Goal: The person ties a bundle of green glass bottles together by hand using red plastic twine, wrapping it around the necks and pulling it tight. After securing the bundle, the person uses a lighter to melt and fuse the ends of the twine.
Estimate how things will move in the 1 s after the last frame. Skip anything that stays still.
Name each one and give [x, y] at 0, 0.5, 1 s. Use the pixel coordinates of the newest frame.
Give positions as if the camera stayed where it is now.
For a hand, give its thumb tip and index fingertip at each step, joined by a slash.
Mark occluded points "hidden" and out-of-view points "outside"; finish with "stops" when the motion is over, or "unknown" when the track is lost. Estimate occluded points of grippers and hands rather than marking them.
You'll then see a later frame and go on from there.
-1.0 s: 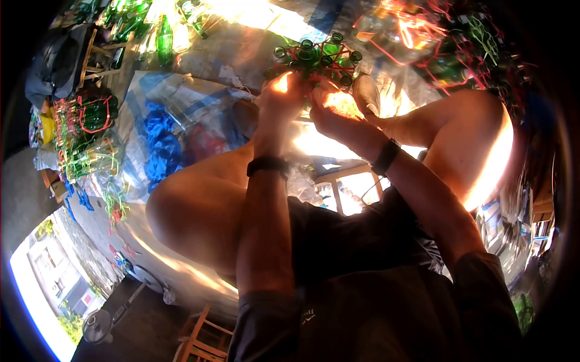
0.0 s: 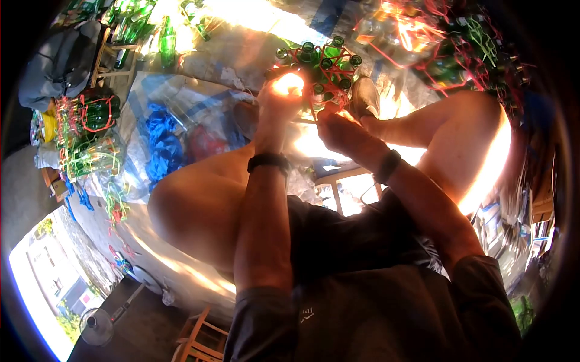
right hand: [321, 127]/[320, 121] [327, 84]/[319, 81] [325, 75]/[317, 76]

